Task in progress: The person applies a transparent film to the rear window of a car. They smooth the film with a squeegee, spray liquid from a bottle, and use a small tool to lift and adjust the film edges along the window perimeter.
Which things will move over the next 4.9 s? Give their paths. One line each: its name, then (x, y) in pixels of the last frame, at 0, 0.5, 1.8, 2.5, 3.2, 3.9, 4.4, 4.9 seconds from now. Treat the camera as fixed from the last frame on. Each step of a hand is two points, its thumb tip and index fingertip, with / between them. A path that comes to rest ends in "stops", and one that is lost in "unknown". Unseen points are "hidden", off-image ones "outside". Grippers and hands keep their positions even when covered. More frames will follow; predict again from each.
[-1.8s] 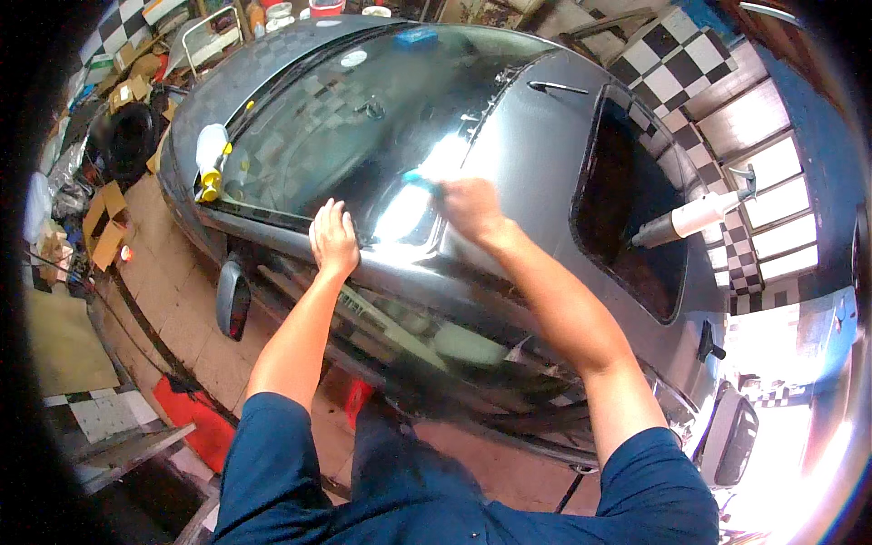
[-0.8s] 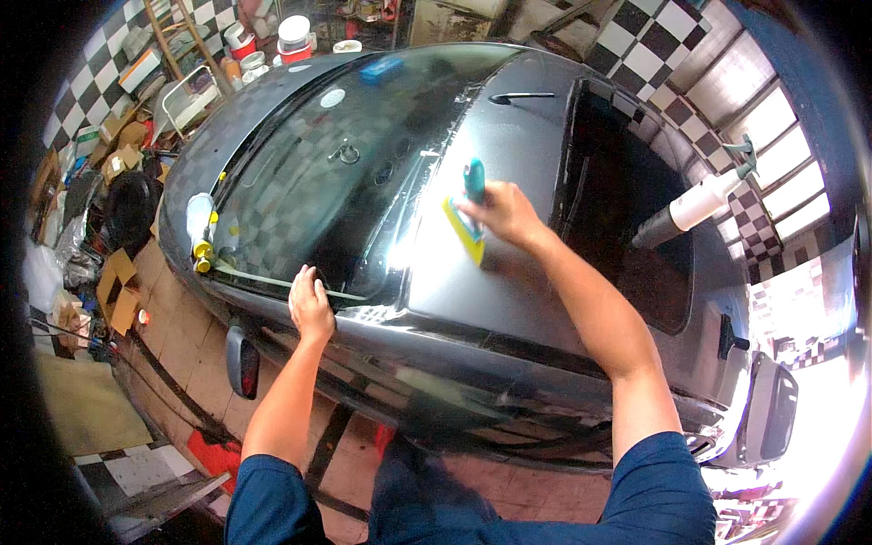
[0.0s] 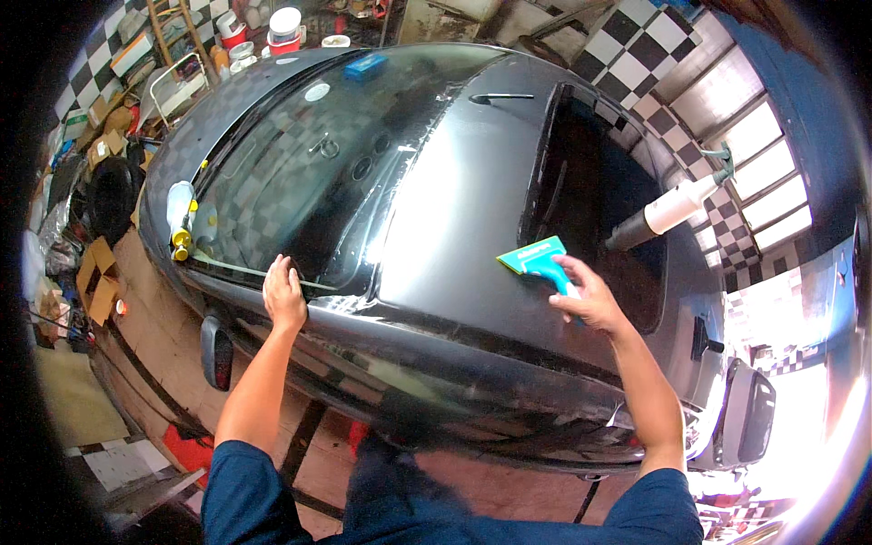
teal squeegee with yellow blade: (542, 266) (503, 125) (611, 287) stops
white trigger spray bottle: (681, 203) (681, 203) (680, 200) (629, 187) (679, 216) (678, 534) (535, 510) (495, 507)
left hand: (291, 271)/(286, 258) (286, 275)/(282, 261) (280, 269)/(277, 257) (284, 270)/(280, 259) (316, 262)/(308, 252) (433, 406)/(444, 329) (501, 514)/(509, 458) (473, 524)/(467, 468)
right hand: (558, 294)/(558, 255) (522, 127)/(521, 119) (709, 176)/(721, 180) (600, 158)/(616, 130) (752, 182)/(746, 178) (776, 421)/(761, 402) (598, 511)/(616, 468) (530, 517)/(549, 483)

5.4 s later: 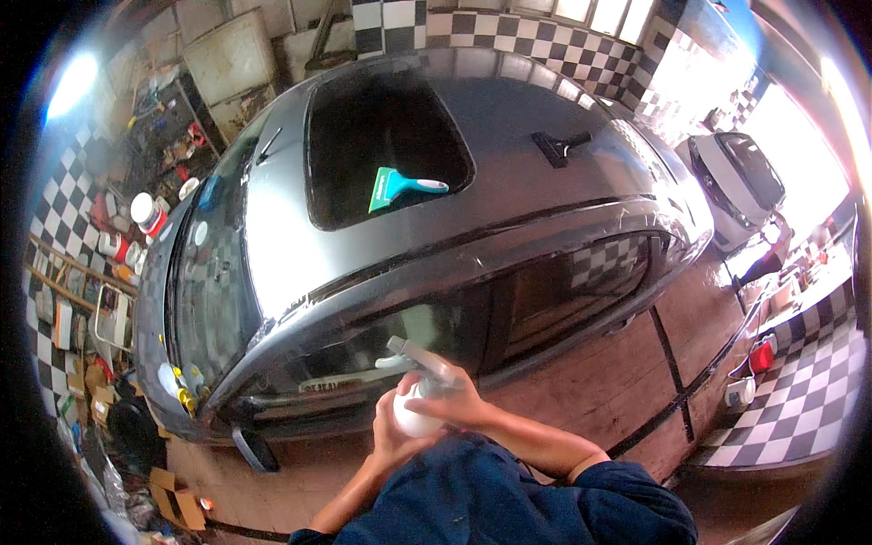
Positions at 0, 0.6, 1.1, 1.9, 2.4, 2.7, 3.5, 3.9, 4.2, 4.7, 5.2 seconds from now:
white trigger spray bottle: (418, 402) (455, 396) (353, 369) (313, 355) (314, 359) (315, 350) (352, 382) (340, 496) (330, 498) (333, 530) (313, 518)
black squeegee: (557, 147) (557, 147) (557, 147) (559, 104) (497, 93) (553, 147) (479, 273) (418, 368) (406, 398) (423, 416) (395, 432)
left hand: (444, 433)/(402, 388) (473, 438)/(444, 392) (377, 399)/(349, 359) (272, 327)/(272, 330) (279, 349)/(282, 343) (286, 344)/(295, 336) (378, 404)/(336, 374) (369, 496)/(325, 492) (357, 494)/(318, 496) (358, 523)/(322, 531) (330, 513)/(302, 516)
right hand: (408, 404)/(405, 352) (443, 422)/(442, 381) (525, 233)/(530, 211) (553, 115)/(563, 117) (504, 88)/(508, 91) (561, 143)/(567, 138) (525, 355)/(518, 349) (466, 376)/(454, 360) (448, 401)/(438, 384) (464, 419)/(456, 402) (424, 429)/(414, 411)

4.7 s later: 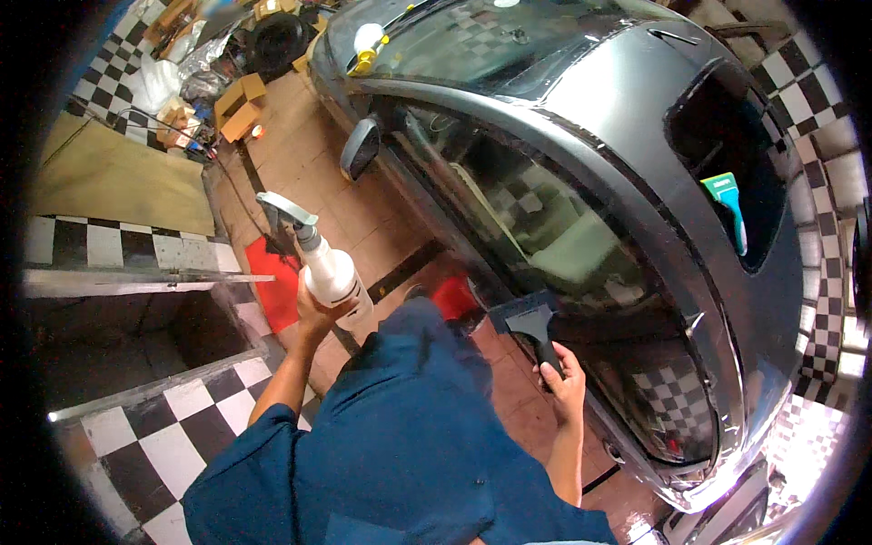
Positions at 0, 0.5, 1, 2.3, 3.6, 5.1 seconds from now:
white trigger spray bottle: (331, 275) (323, 240) (295, 268) (269, 127) (310, 54) (369, 36)
black squeegee: (530, 323) (474, 290) (409, 232) (398, 65) (366, 44) (366, 44)
pump sprayer with yellow top: (367, 44) (367, 44) (367, 44) (367, 44) (369, 47) (273, 174)
left hand: (356, 299)/(322, 263) (339, 255)/(319, 229) (308, 282)/(291, 264) (278, 135)/(267, 123) (313, 64)/(310, 49) (367, 47)/(366, 32)
right hand: (542, 366)/(550, 346) (495, 319)/(507, 298) (419, 266)/(431, 247) (398, 69)/(412, 62) (359, 75)/(379, 80) (217, 256)/(211, 284)

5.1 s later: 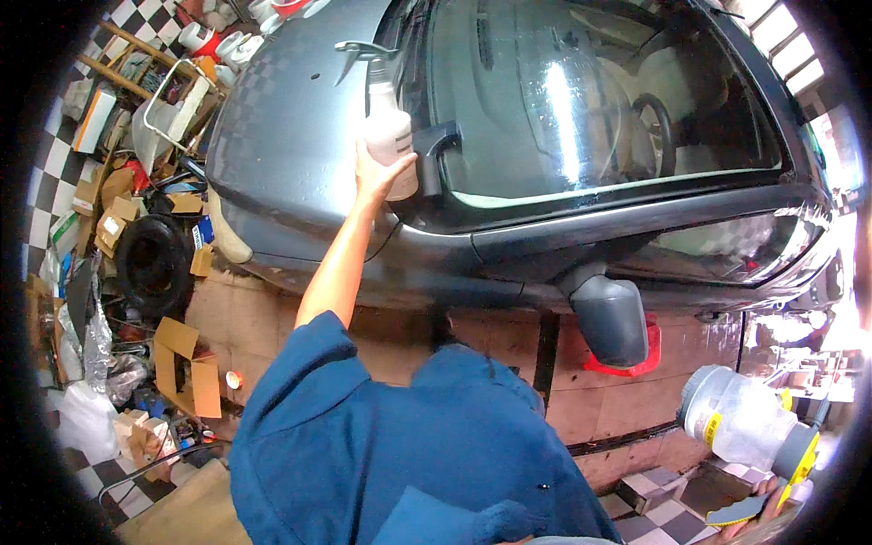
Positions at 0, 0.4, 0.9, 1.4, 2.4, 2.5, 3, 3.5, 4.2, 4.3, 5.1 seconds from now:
black squeegee: (433, 150) (433, 150) (442, 150) (447, 141) (747, 197) (754, 190) (758, 137) (779, 158) (747, 145) (742, 143) (742, 155)
pump sprayer with yellow top: (747, 422) (728, 432) (722, 443) (706, 448) (712, 448) (714, 442) (766, 410) (811, 341) hidden hidden hidden
left hand: (406, 158)/(367, 133) (406, 149)/(398, 133) (437, 169)/(414, 164) (448, 156)/(426, 158) (735, 162)/(725, 159) (741, 161)/(731, 157) (742, 141)/(703, 112) (748, 151)/(728, 135) (724, 166)/(690, 162) (718, 166)/(686, 163) (723, 173)/(688, 170)
right hand: (769, 488)/(784, 484) (762, 479)/(760, 472) (737, 483)/(751, 477) (730, 483)/(727, 480) (713, 468)/(716, 467) (713, 460)/(718, 458) (758, 417)/(763, 409) (818, 351)/(817, 338) unknown

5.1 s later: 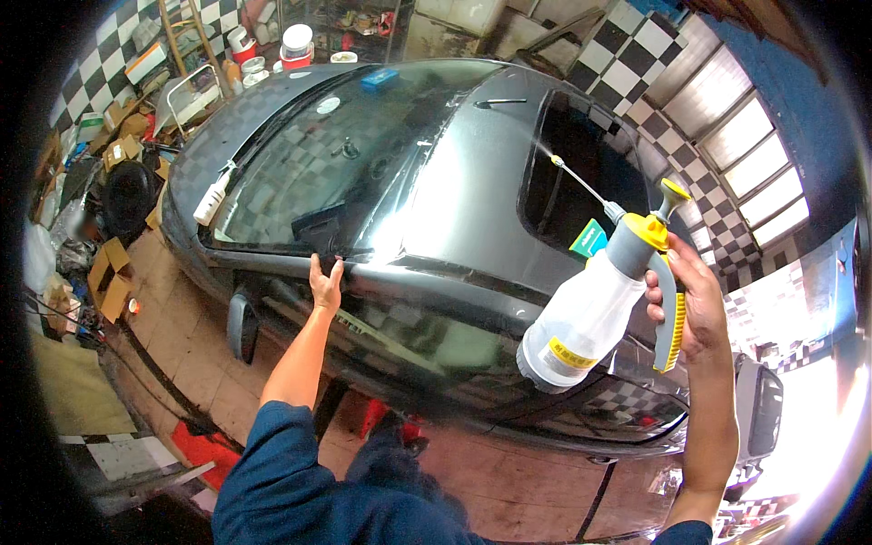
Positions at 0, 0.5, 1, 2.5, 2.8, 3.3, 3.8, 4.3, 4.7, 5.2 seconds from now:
black squeegee: (320, 236) (322, 236) (319, 238) (322, 236) (325, 236) (325, 236) (316, 235) (317, 268) (298, 394) (306, 398)
pump sprayer with yellow top: (593, 307) (585, 273) (581, 248) (576, 237) (579, 241) (596, 249) (733, 287) (680, 291) (432, 211) (307, 374)
left hand: (338, 259)/(313, 251) (337, 266)/(322, 255) (335, 267)/(320, 257) (338, 268)/(333, 262) (338, 268)/(334, 263) (336, 267)/(322, 256) (325, 262)/(306, 252) (343, 302)/(343, 294) (326, 419)/(329, 409) (365, 450)/(351, 414)
right hand: (677, 252)/(664, 234) (665, 200)/(651, 191) (649, 166)/(637, 163) (641, 154)/(629, 151) (642, 157)/(630, 154) (682, 165)/(665, 176) (795, 273)/(796, 269) (786, 291)/(781, 301) (531, 200)/(539, 151) (313, 388)/(313, 383)

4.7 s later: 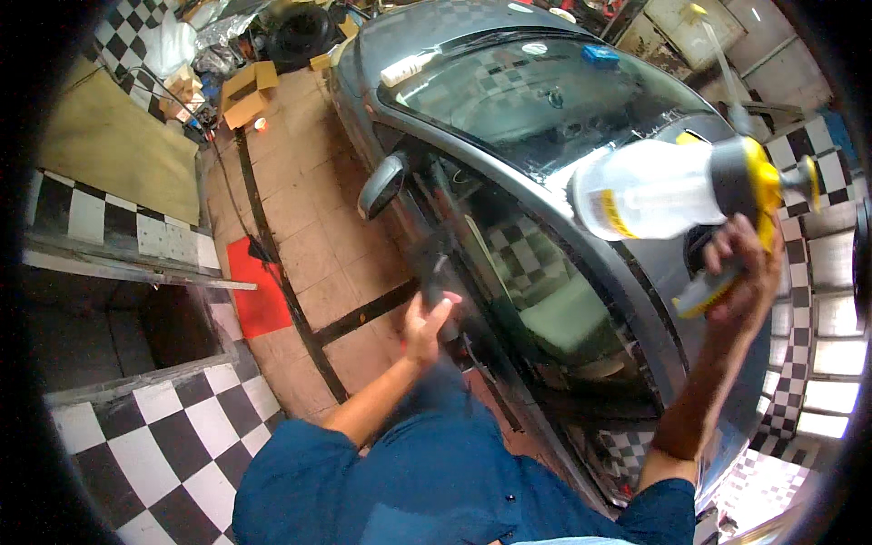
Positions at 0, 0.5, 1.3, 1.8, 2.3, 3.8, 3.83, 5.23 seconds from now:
black squeegee: (435, 266) (472, 268) (693, 314) (699, 357) (720, 274) (696, 149) stops
pump sprayer with yellow top: (674, 188) (491, 249) (466, 201) (500, 99) (512, 103) stops
left hand: (448, 302)/(452, 295) (494, 343)/(494, 307) (497, 229)/(502, 213) (538, 141)/(552, 135) (534, 155)/(543, 155) (519, 166)/(527, 162) stops
right hand: (745, 225)/(755, 199) (494, 262)/(485, 260) (661, 330)/(669, 323) (677, 375)/(688, 369) (716, 292)/(727, 285) (708, 149)/(708, 153) (708, 150)/(709, 153) (719, 156)/(726, 172)

